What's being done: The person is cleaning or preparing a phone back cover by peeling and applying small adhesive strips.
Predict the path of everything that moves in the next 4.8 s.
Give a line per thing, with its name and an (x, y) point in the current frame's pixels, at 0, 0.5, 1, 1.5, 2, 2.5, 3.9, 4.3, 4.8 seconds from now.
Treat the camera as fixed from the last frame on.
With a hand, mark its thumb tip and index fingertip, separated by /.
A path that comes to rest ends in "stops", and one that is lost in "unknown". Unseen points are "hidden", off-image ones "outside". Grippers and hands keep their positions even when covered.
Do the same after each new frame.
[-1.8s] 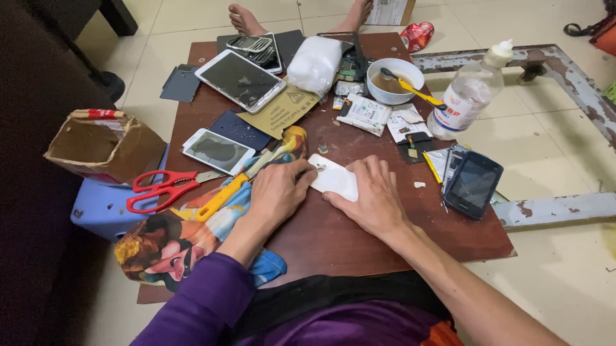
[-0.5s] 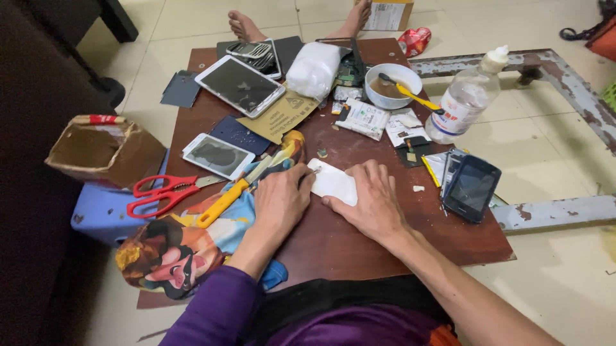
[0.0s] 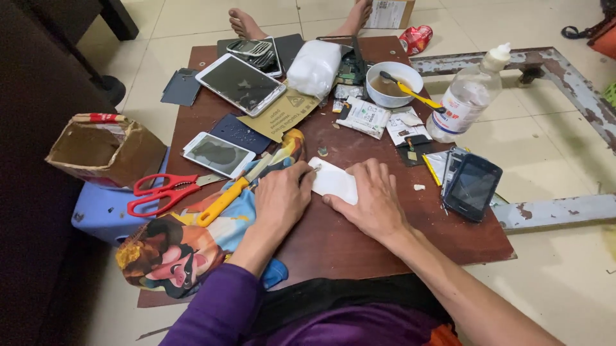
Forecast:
small metal scraper blade: (316, 170) (316, 168) (319, 186) (322, 192) (314, 175) (326, 187) (311, 179) (313, 181) (317, 184)
left hand: (311, 176)/(311, 175) (310, 173)/(309, 172) (313, 191)/(312, 191) (317, 199)/(316, 199) (307, 175)/(310, 177) (320, 186)/(323, 185) (310, 185)/(307, 185) (311, 188)/(311, 188) (314, 188)/(312, 183)
right hand: (328, 199)/(348, 174) (328, 199)/(348, 174) (326, 197)/(349, 174) (325, 198)/(351, 174) (326, 193)/(352, 164) (338, 189)/(339, 187) (329, 195)/(345, 169) stops

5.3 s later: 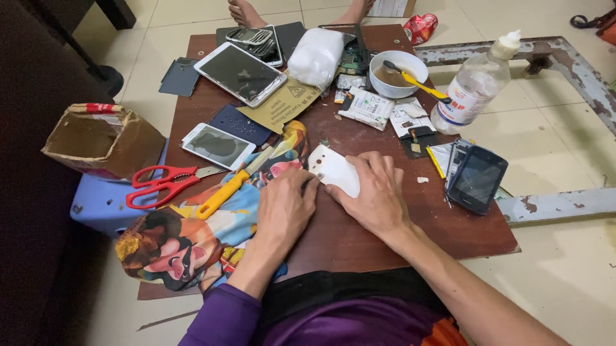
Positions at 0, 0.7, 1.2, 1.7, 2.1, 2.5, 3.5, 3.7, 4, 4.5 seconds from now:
small metal scraper blade: (319, 176) (314, 169) (316, 168) (318, 166) (318, 165) (316, 170) (317, 166) (317, 170) (318, 170) (322, 159)
left hand: (314, 183)/(315, 182) (310, 174)/(309, 175) (314, 173)/(313, 177) (314, 173)/(314, 175) (314, 173)/(315, 172) (311, 178)/(313, 179) (316, 174)/(315, 175) (313, 178)/(314, 178) (313, 176)/(314, 176) (317, 164)/(319, 162)

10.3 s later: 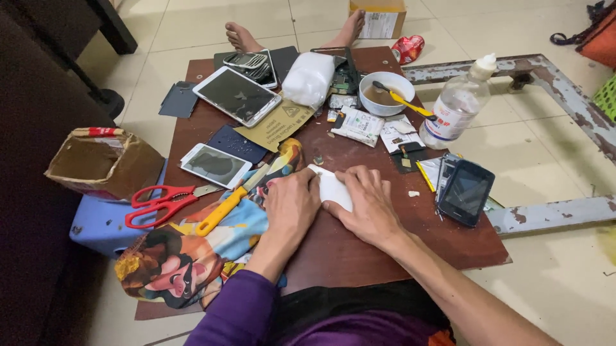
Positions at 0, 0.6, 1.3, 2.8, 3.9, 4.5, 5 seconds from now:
small metal scraper blade: (318, 175) (313, 172) (314, 175) (317, 173) (327, 175) (333, 186) (334, 189)
left hand: (316, 179)/(316, 181) (312, 176)/(310, 179) (313, 181)/(310, 183) (317, 177)/(315, 180) (321, 176)/(321, 180) (330, 184)/(331, 186) (332, 190)/(334, 187)
right hand: (327, 205)/(337, 177) (326, 205)/(338, 177) (326, 205)/(338, 177) (327, 205)/(338, 176) (329, 205)/(338, 174) (335, 197)/(339, 183) (340, 194)/(342, 190)

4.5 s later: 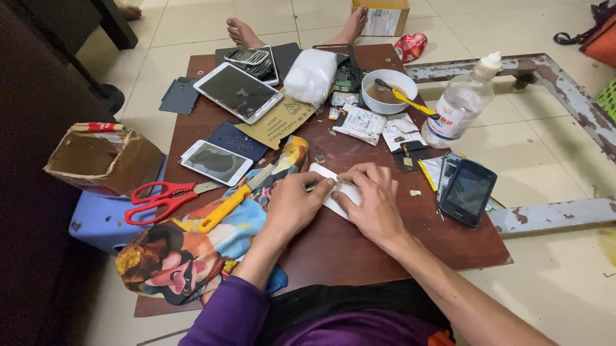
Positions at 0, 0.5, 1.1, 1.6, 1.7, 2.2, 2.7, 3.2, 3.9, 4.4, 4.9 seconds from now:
small metal scraper blade: (334, 185) (335, 187) (323, 171) (332, 174) (331, 173) (330, 175) (336, 175) (344, 179) (331, 174) (332, 174) (337, 180)
left hand: (332, 182)/(332, 184) (333, 188)/(335, 185) (316, 173)/(315, 175) (332, 177)/(326, 184) (328, 177)/(327, 181) (323, 178)/(323, 177) (326, 176)/(325, 174) (337, 184)/(336, 188) (324, 180)/(326, 175) (326, 180)/(323, 176) (333, 187)/(332, 181)
right hand: (336, 195)/(340, 181) (341, 192)/(343, 188) (335, 193)/(353, 171) (334, 198)/(351, 177) stops

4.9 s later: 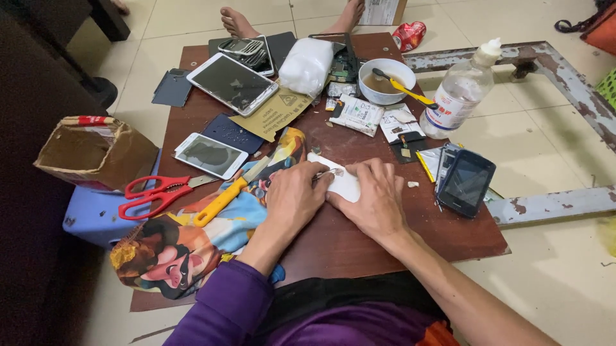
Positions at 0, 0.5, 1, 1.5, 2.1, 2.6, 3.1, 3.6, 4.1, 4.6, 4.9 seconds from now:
left hand: (329, 179)/(329, 173) (326, 178)/(327, 172) (326, 182)/(327, 175) (329, 181)/(329, 176) (341, 186)/(327, 188) (329, 177)/(323, 186) (333, 178)/(330, 186) (330, 174)/(327, 182) (318, 173)/(315, 181) (330, 179)/(326, 187) (323, 175)/(321, 182)
right hand: (329, 197)/(348, 171) (346, 179)/(339, 167) (345, 175)/(340, 172) (345, 176)/(342, 173) (341, 198)/(353, 175) stops

